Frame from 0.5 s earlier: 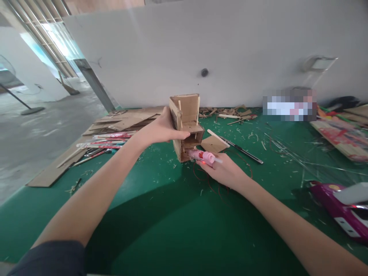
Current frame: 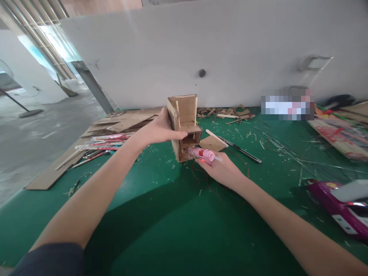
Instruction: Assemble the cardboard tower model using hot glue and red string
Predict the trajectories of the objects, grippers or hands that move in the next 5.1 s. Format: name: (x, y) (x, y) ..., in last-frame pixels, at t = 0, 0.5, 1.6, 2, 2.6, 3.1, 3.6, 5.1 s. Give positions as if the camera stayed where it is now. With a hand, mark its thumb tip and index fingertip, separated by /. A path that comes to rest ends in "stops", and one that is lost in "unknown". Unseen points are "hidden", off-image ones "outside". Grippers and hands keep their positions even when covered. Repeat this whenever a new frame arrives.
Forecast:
pink hot glue gun: (204, 155) (204, 155) (204, 155) (207, 149) (199, 156) (196, 160) (200, 157) (205, 153)
right hand: (198, 159)/(199, 161) (199, 159)/(198, 161) (196, 159)/(200, 162) (195, 152)/(197, 160) (194, 160)/(198, 164) (195, 163)/(200, 165) (195, 161)/(199, 165) (198, 158)/(199, 162)

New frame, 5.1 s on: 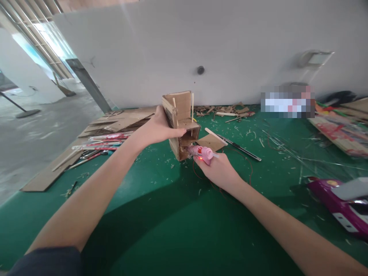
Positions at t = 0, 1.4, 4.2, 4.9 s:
pink hot glue gun: (204, 153) (204, 143) (200, 147) (216, 140)
right hand: (197, 158)/(198, 162) (194, 144)/(198, 156) (190, 154)/(191, 154) (209, 146)/(209, 150)

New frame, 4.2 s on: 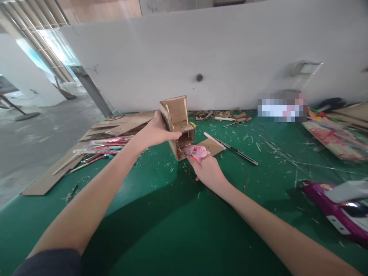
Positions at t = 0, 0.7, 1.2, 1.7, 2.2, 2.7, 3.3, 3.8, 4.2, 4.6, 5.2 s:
cardboard tower model: (178, 128) (177, 128) (178, 128) (178, 128) (178, 129) (179, 128) (179, 129) (179, 128) (179, 129) (178, 128) (171, 125)
pink hot glue gun: (198, 152) (214, 145) (210, 147) (201, 151) (203, 149) (202, 148) (202, 147) (202, 147) (198, 150) (204, 146) (217, 137)
left hand: (180, 136)/(175, 112) (180, 138)/(174, 112) (181, 136)/(174, 113) (182, 136)/(174, 115) (181, 136)/(176, 114) (182, 136)/(176, 115) (183, 136)/(174, 116) (182, 136)/(175, 115) (183, 136)/(175, 114) (183, 135)/(174, 116) (175, 130)/(163, 111)
right hand: (189, 158)/(190, 158) (207, 151)/(207, 154) (203, 153)/(199, 149) (195, 155)/(197, 157) (198, 154)/(198, 153) (197, 153)/(196, 152) (197, 153)/(196, 151) (196, 153)/(195, 152) (195, 154)/(193, 153) (197, 152)/(199, 154) (207, 142)/(210, 148)

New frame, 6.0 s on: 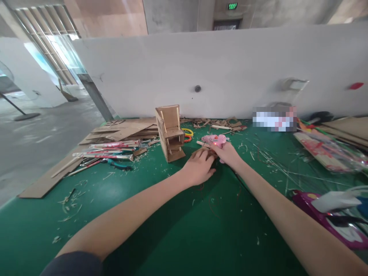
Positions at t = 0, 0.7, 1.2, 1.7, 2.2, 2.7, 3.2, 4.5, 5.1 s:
pink hot glue gun: (216, 141) (211, 147) (211, 148) (214, 141) (214, 141) (213, 145) (212, 148) (206, 140) (206, 141)
square cardboard piece: (207, 153) (200, 180) stops
left hand: (215, 172)/(214, 161) (200, 171)/(197, 166) (161, 115)/(160, 107) (166, 126)/(164, 110) (165, 126)/(164, 109) (164, 128)/(164, 111) (169, 134)/(154, 101) (163, 139)/(162, 116) (153, 126)/(151, 112)
right hand: (209, 143)/(215, 154) (206, 153)/(213, 158) (217, 160)/(220, 150) (204, 175)/(196, 158) (203, 195)/(195, 170) (203, 129)/(198, 119) (219, 159)/(219, 160) (213, 148)/(211, 145) (214, 150)/(213, 145)

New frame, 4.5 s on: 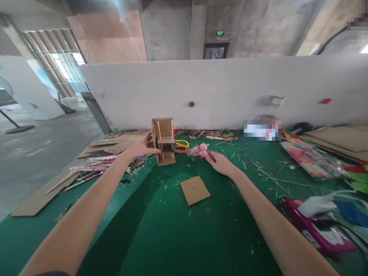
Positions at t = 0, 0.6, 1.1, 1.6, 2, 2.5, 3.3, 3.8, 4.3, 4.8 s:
pink hot glue gun: (201, 151) (200, 152) (201, 152) (200, 152) (206, 148) (202, 141) (204, 144) stops
square cardboard piece: (195, 190) (195, 190) (201, 186) (201, 187) (201, 186) (201, 185) (187, 167) stops
thin red string: (202, 212) (202, 212) (202, 212) (202, 212) (202, 212) (202, 212) (202, 212) (206, 180) (214, 187) (222, 172)
left hand: (160, 151)/(159, 130) (151, 141)/(150, 129) (206, 216)/(211, 199) (207, 214)/(210, 197) (207, 213)/(210, 196) (205, 209)/(209, 198) (188, 175)/(192, 173) (177, 177)/(183, 171) (202, 206)/(204, 211) (161, 181)/(153, 192)
right hand: (207, 158)/(206, 155) (208, 160)/(207, 155) (211, 155)/(206, 154) (205, 160)/(203, 152) (211, 155)/(213, 157) (206, 148)/(207, 149) (220, 141)/(217, 145) (207, 176)/(208, 181) (228, 151)/(228, 149) outside

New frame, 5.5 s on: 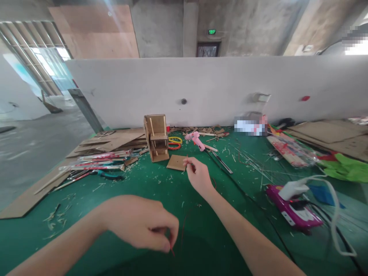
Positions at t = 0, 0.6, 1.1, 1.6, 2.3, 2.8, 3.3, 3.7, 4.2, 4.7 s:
thin red string: (183, 207) (126, 158) (185, 173) (185, 171) (201, 164) (201, 166) (201, 165) (200, 165) (183, 151) (178, 146)
right hand: (189, 164)/(183, 163) (220, 152)/(216, 151) (203, 148)/(201, 147) (186, 158)/(188, 160) (167, 155)/(167, 156) (169, 156)/(167, 158) (170, 153)/(168, 154) (172, 151)/(169, 154) (177, 142)/(176, 143) (177, 140)/(173, 142)

